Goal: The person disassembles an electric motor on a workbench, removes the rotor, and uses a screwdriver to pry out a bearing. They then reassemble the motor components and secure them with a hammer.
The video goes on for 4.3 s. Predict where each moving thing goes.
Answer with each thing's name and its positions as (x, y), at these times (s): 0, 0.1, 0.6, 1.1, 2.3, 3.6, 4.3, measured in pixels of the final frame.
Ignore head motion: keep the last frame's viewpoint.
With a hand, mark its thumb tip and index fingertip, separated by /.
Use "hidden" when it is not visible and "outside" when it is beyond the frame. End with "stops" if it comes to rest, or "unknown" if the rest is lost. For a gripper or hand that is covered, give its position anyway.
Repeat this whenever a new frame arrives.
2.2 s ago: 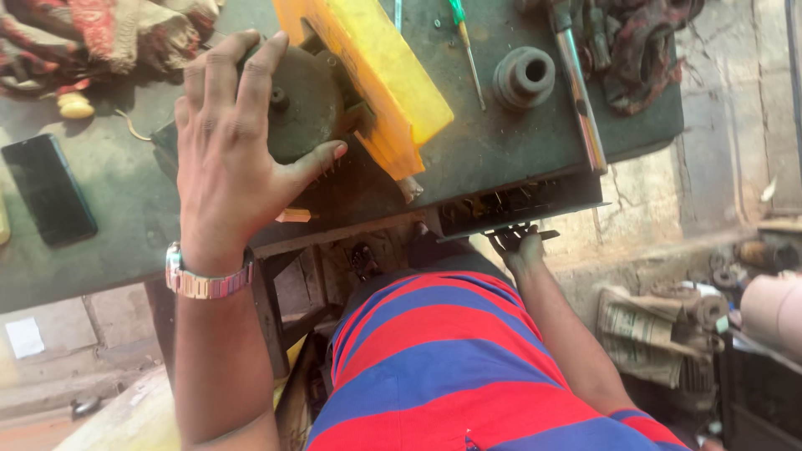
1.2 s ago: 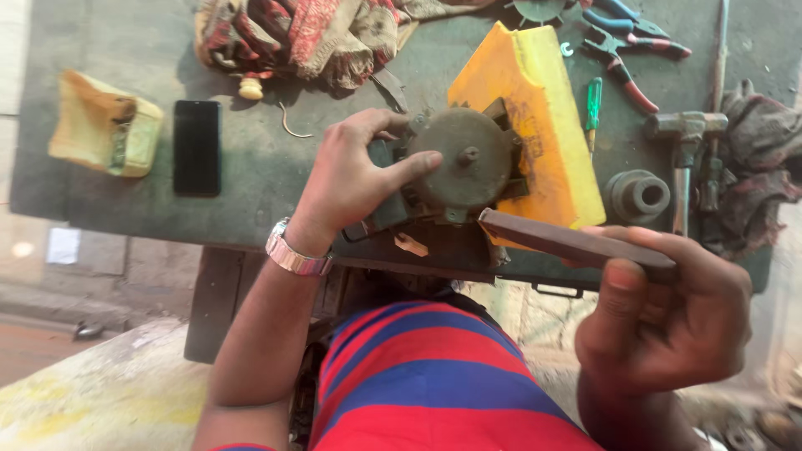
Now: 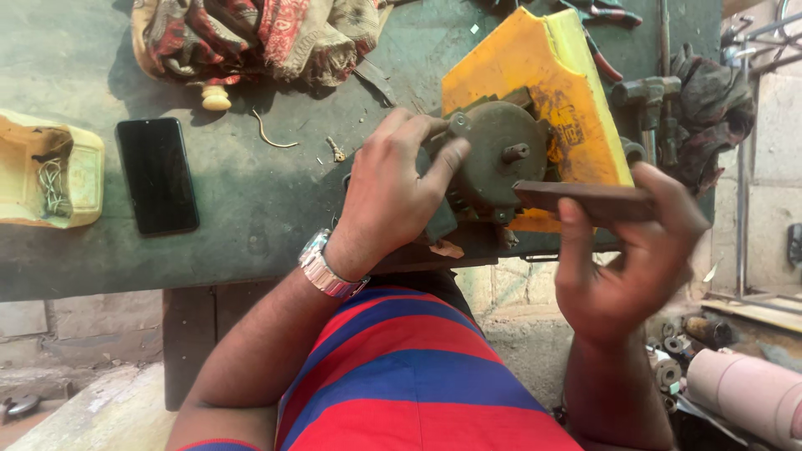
electric motor with yellow base: (514, 150) (512, 153) (489, 156) (499, 150) (510, 151) (494, 160) (510, 149)
dark metal chisel bar: (584, 200) (624, 216) (519, 99) (566, 123) (586, 184) (529, 89) (687, 139)
left hand: (461, 147)/(442, 122) (445, 128)/(436, 106) (417, 124)/(407, 75) (438, 137)/(406, 72) (462, 157)/(449, 110) (462, 159)/(422, 79) (457, 157)/(426, 83)
right hand: (579, 205)/(666, 175) (581, 199)/(683, 175) (540, 100)/(607, 54) (547, 125)/(607, 80) (598, 191)/(665, 164) (537, 96)/(603, 42) (640, 162)/(779, 125)

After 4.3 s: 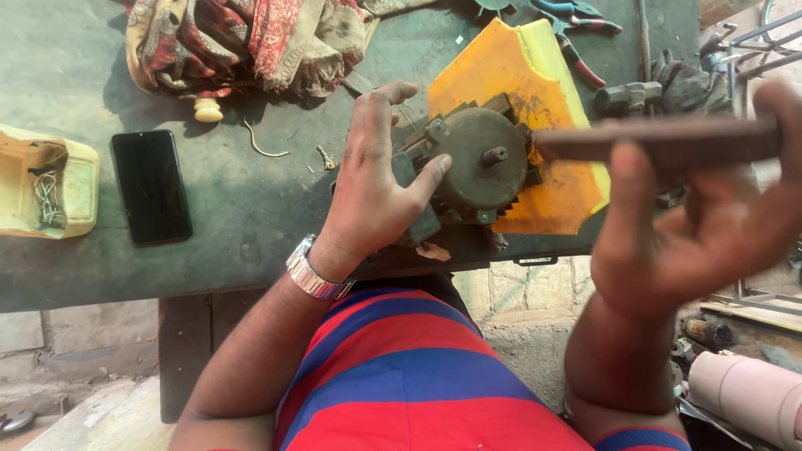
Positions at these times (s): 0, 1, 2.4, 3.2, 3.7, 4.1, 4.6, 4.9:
electric motor with yellow base: (495, 153) (503, 162) (483, 167) stops
dark metal chisel bar: (658, 142) (543, 206) hidden hidden hidden hidden hidden hidden
left hand: (442, 160)/(410, 88) (443, 149)/(418, 134) (414, 166)/(407, 127) (405, 171)/(394, 127) stops
right hand: (615, 164)/(744, 127) (543, 195)/(551, 172) (434, 121)/(434, 103) (435, 125)/(434, 115) (431, 127)/(438, 111) (422, 129)/(446, 109) (437, 131)/(434, 114) (444, 125)/(433, 112)

